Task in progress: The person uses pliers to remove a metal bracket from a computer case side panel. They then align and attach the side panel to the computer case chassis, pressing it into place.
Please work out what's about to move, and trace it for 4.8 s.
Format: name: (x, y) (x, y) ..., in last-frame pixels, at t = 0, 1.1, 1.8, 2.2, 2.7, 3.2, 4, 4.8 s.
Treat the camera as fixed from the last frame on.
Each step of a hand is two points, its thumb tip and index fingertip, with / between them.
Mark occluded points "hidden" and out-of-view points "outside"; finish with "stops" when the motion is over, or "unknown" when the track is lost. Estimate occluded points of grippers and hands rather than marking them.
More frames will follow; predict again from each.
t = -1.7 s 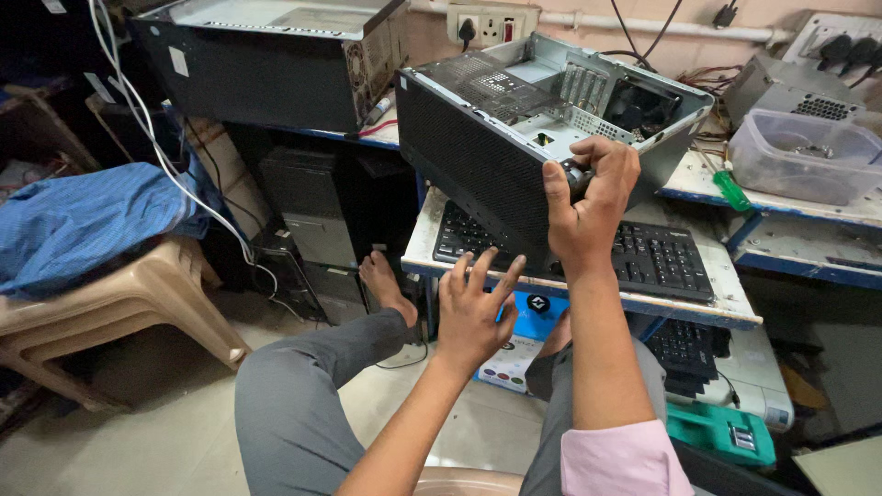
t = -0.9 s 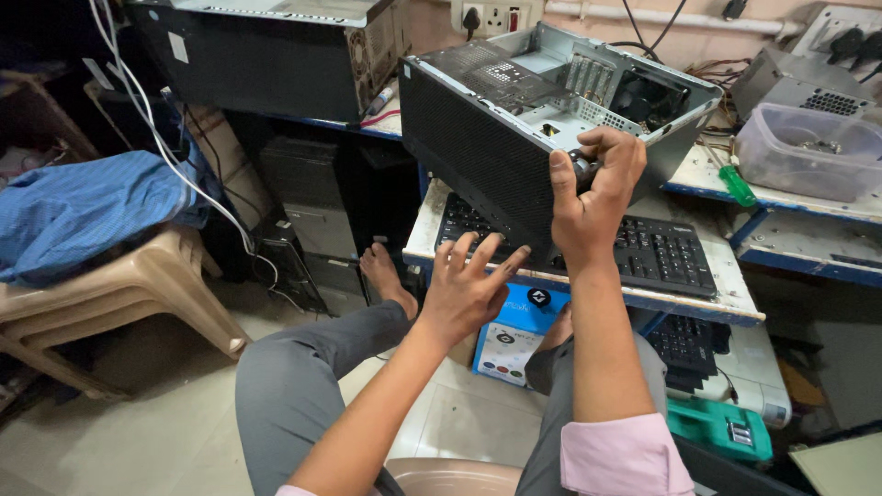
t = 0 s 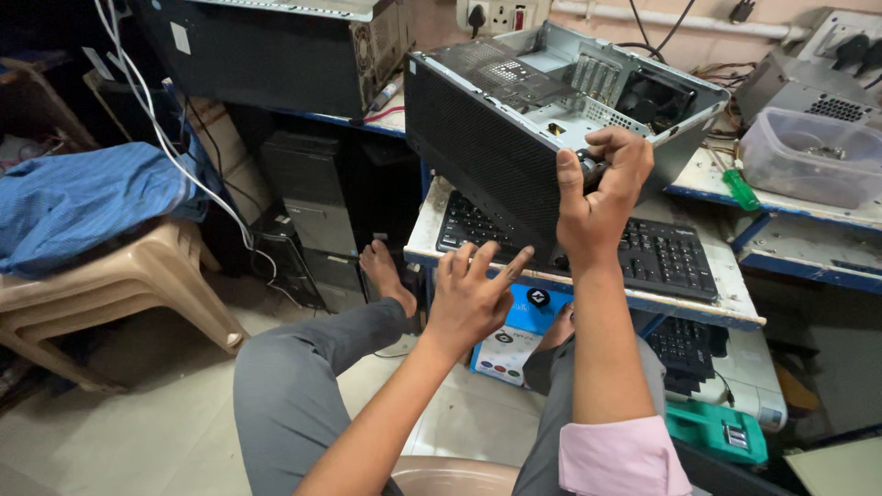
open black computer case with mesh front: (555, 127) (556, 128) (556, 129) (551, 124) (548, 124) (542, 145) (538, 153) (536, 155)
left hand: (505, 289)/(530, 250) (514, 280)/(534, 250) (511, 288)/(533, 248) (527, 252)/(533, 253) (532, 245)/(531, 259) (532, 250)/(533, 261) stops
right hand: (560, 151)/(590, 144) (561, 150)/(590, 148) (563, 148)/(590, 147) (564, 149)/(590, 151) (556, 153)/(580, 148) (558, 160)/(581, 156) (558, 167)/(579, 165) (559, 168)/(579, 166)

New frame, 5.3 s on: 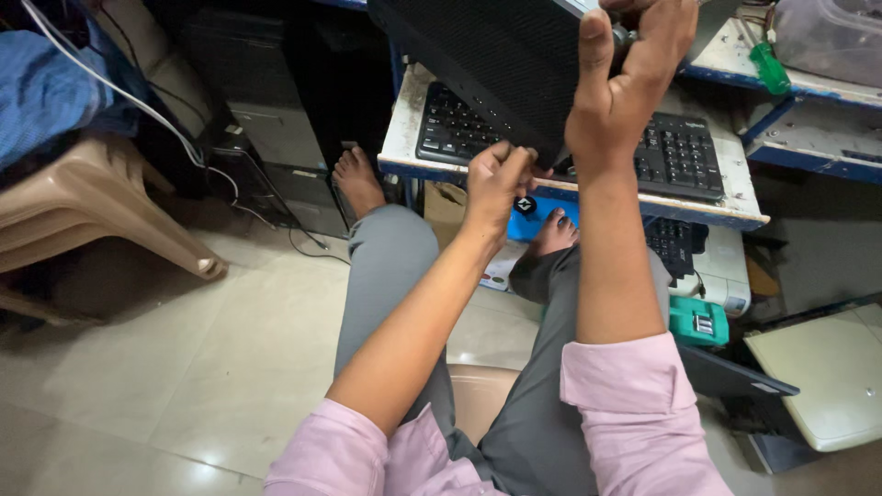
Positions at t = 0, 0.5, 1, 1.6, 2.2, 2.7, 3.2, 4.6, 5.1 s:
open black computer case with mesh front: (543, 23) outside outside outside outside outside (551, 1) outside outside
right hand: (584, 29)/(607, 20) (589, 15)/(610, 15) (592, 13)/(610, 12) (633, 26)/(615, 7) (681, 20)/outside (641, 15)/outside (642, 29)/outside (574, 149)/(692, 0) (576, 151)/outside

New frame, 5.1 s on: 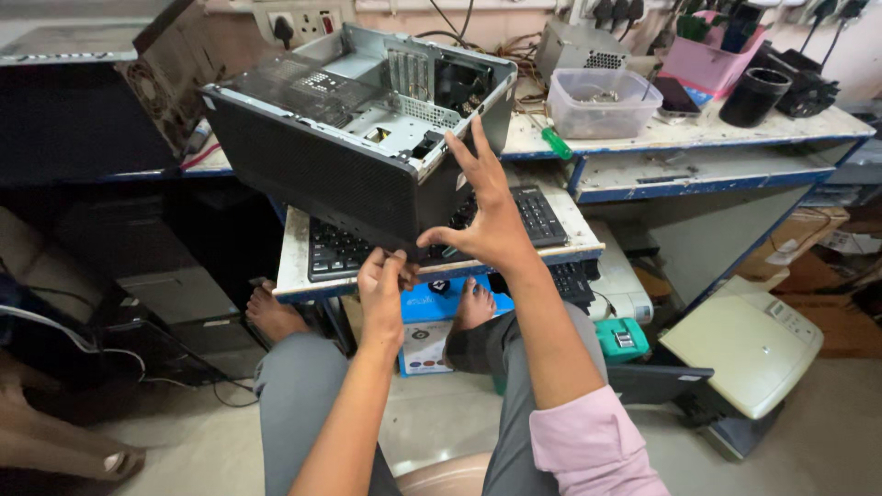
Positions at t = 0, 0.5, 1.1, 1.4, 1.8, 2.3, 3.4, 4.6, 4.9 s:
right hand: (420, 248)/(448, 134) (417, 251)/(449, 137) (416, 247)/(446, 133) (415, 248)/(444, 132) (414, 249)/(443, 133) (413, 249)/(444, 133) (407, 247)/(437, 129) stops

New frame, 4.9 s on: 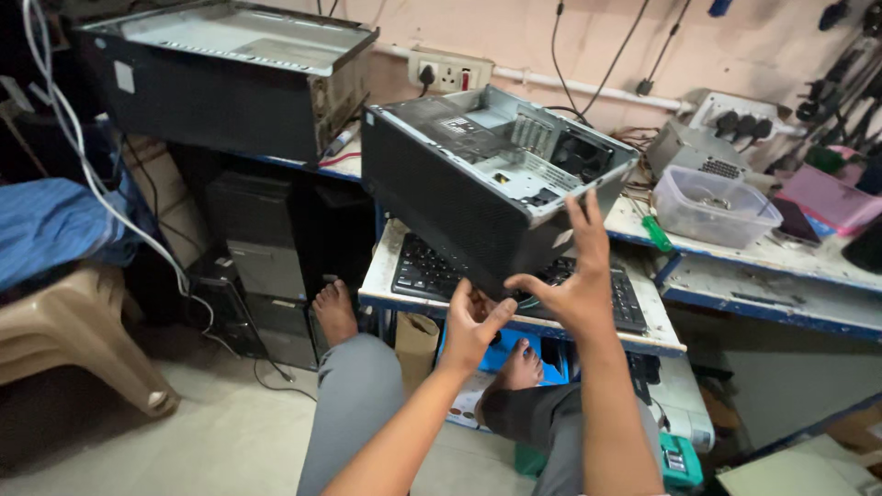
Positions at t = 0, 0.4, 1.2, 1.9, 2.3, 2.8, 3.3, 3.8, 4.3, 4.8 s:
open black computer case with mesh front: (496, 180) (516, 187) (500, 162) (499, 164) (505, 170) (513, 170) (525, 170) stops
left hand: (510, 302)/(496, 291) (480, 291)/(450, 272) (385, 222)/(370, 207) (400, 236)/(383, 221) (446, 294)/(422, 253) (457, 309)/(456, 256) (464, 302)/(468, 259) (465, 300)/(472, 260) stops
right hand: (508, 287)/(572, 198) (474, 282)/(545, 210) (523, 258)/(578, 228) (535, 260)/(588, 229) (540, 235)/(600, 213) (534, 233)/(587, 215) (549, 235)/(600, 214) stops

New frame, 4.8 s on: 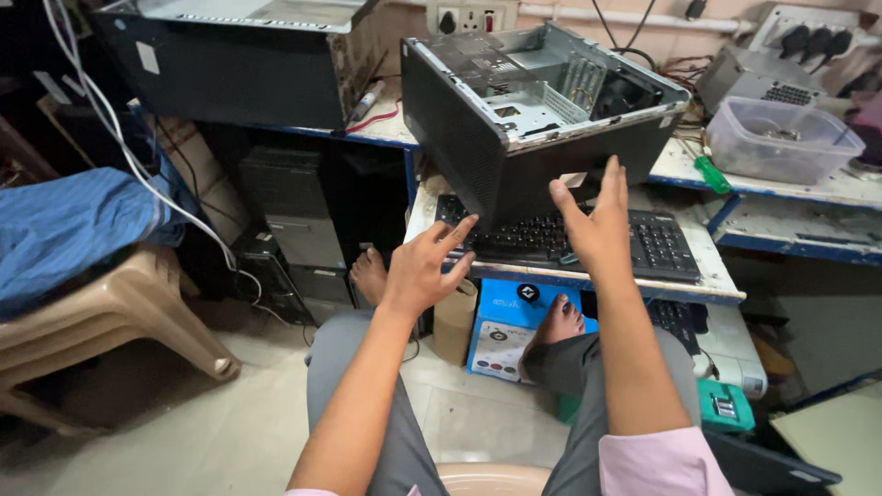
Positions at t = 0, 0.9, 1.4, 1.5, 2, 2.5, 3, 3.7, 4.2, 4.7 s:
left hand: (471, 257)/(475, 214) (476, 253)/(474, 216) (475, 256)/(473, 217) (474, 257)/(472, 217) (470, 254)/(468, 216) (413, 227)/(408, 184) (487, 284)/(480, 239) stops
right hand: (555, 189)/(618, 158) (550, 191)/(614, 160) (547, 190)/(613, 158) (543, 187)/(612, 156) (542, 177)/(600, 147) (681, 174)/(611, 167) (512, 238)/(538, 226) (506, 248)/(532, 228) (508, 248)/(535, 228) (512, 234)/(521, 227)

